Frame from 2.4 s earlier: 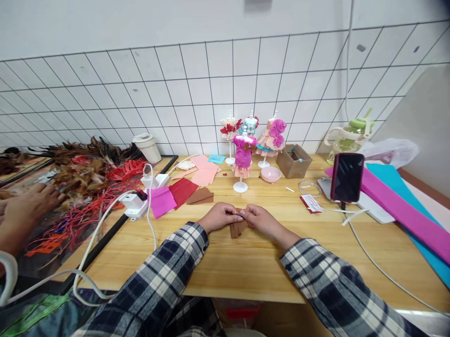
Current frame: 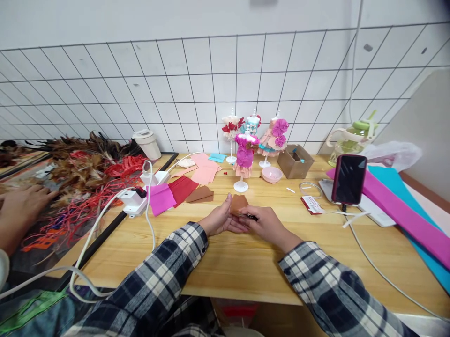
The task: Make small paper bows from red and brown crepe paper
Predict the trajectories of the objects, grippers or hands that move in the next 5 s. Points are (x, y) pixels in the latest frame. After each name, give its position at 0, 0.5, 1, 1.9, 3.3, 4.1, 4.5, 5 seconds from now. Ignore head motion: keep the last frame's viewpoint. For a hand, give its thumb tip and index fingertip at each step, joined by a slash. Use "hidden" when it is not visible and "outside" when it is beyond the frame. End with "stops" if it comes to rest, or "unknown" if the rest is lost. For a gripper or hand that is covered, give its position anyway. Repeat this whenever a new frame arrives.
black thread snips: (250, 216) (243, 228) (263, 202) (254, 206) (251, 212) stops
brown crepe paper strip: (238, 206) (231, 208) (232, 222) (235, 220) (231, 213) (233, 214) (233, 212) (234, 210)
left hand: (235, 197)/(249, 219) (234, 199)/(240, 198) (241, 208)/(245, 206) (249, 215)/(246, 207) (240, 204)/(241, 195) (241, 206)/(240, 192) (240, 208)/(241, 199) (242, 207)/(240, 194)
right hand: (242, 219)/(240, 220) (240, 230)/(236, 232) (249, 208)/(248, 198) (243, 213)/(244, 217) (249, 203)/(249, 217) stops

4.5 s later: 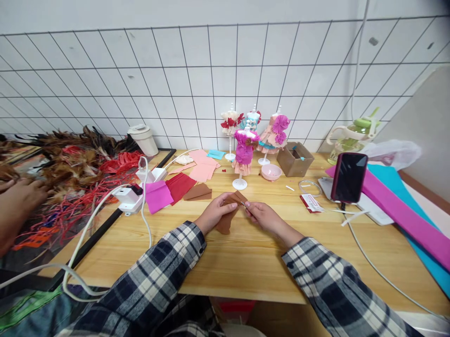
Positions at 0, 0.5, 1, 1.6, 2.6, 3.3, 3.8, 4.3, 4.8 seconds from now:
brown crepe paper strip: (231, 210) (232, 208) (232, 209) (233, 206) (234, 208) (235, 207) (237, 200) (237, 201) (239, 205)
brown crepe paper square: hidden hidden hidden hidden hidden hidden (225, 223) (226, 226) (229, 235)

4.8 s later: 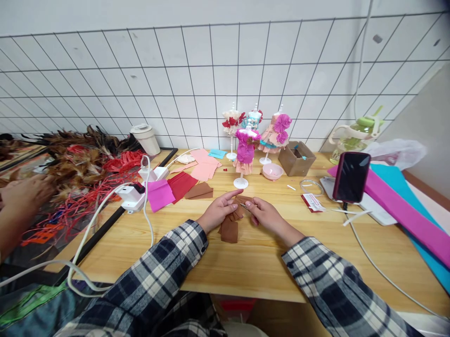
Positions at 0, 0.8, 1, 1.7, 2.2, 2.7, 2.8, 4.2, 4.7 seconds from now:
left hand: (240, 207)/(243, 190) (243, 208)/(245, 192) (243, 207)/(245, 195) (245, 209)/(245, 204) (244, 209)/(246, 205) (243, 211)/(248, 202) (241, 209)/(248, 200) (243, 205)/(242, 199) (243, 205)/(242, 197)

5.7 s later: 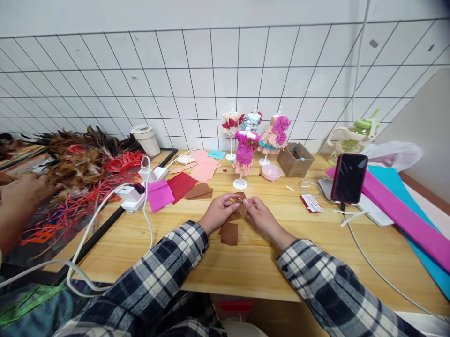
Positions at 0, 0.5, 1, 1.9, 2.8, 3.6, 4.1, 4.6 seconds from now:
black thread snips: (245, 205) (244, 206) (245, 203) (254, 202) (268, 193) (258, 197) (261, 196) (269, 192)
brown crepe paper strip: (238, 205) (238, 206) (238, 205) (237, 203) (246, 196) (239, 204) (239, 204) (243, 200)
left hand: (242, 205)/(242, 198) (241, 204)/(241, 197) (242, 205)/(240, 193) (237, 202)/(239, 201) (238, 202)/(236, 202) (236, 199)/(237, 197) (237, 201)/(234, 194) (229, 195)/(228, 189)
right hand: (244, 198)/(249, 207) (243, 199)/(249, 208) (244, 198)/(251, 207) (241, 208)/(243, 200) (259, 193)/(260, 193) (248, 200)/(250, 200) (251, 198)/(253, 198) (262, 193)/(264, 195)

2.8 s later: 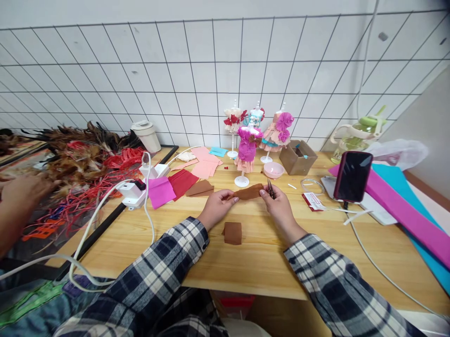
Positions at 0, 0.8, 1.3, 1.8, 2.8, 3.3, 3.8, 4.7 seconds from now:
black thread snips: (270, 190) (260, 194) (263, 193) (271, 189) (268, 189) (254, 199) (257, 198) (250, 205)
brown crepe paper strip: (248, 193) (241, 201) (241, 201) (245, 197) (248, 200) (240, 200) (242, 197) (239, 192)
left hand: (240, 199)/(238, 199) (237, 196)/(239, 194) (239, 198)/(235, 191) (231, 192)/(229, 186) (242, 202)/(244, 204) (239, 195)/(246, 198) (244, 204)/(245, 193) (240, 201)/(236, 182)
right hand: (261, 190)/(262, 190) (250, 198)/(252, 197) (253, 196)/(255, 195) (264, 190)/(266, 192) (263, 190)/(264, 190) (243, 203)/(241, 204) (246, 202)/(245, 203) (251, 198)/(250, 214)

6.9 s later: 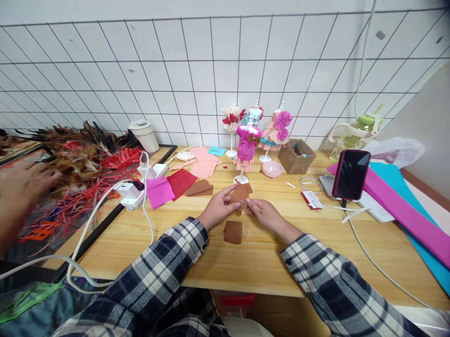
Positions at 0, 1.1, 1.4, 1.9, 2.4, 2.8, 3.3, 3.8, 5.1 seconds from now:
black thread snips: (245, 203) (246, 203) (245, 204) (243, 206) (244, 207) hidden hidden hidden (263, 203)
small brown paper scrap: hidden (241, 212) (241, 213) (243, 215) (243, 216) (244, 218) (245, 219) (246, 220) (302, 139)
left hand: (243, 205)/(239, 185) (244, 208)/(242, 190) (246, 211)/(245, 193) (247, 214)/(247, 195) (246, 214)/(246, 192) (247, 216)/(247, 193) (248, 217)/(249, 194) (249, 219)/(249, 195) (237, 197)/(238, 195)
right hand: (246, 200)/(251, 215) (248, 199)/(252, 216) (247, 200)/(252, 215) (244, 203)/(252, 217) (245, 202)/(252, 217) (245, 203)/(251, 217) (244, 204)/(251, 217) (243, 205)/(249, 218) (305, 143)/(302, 138)

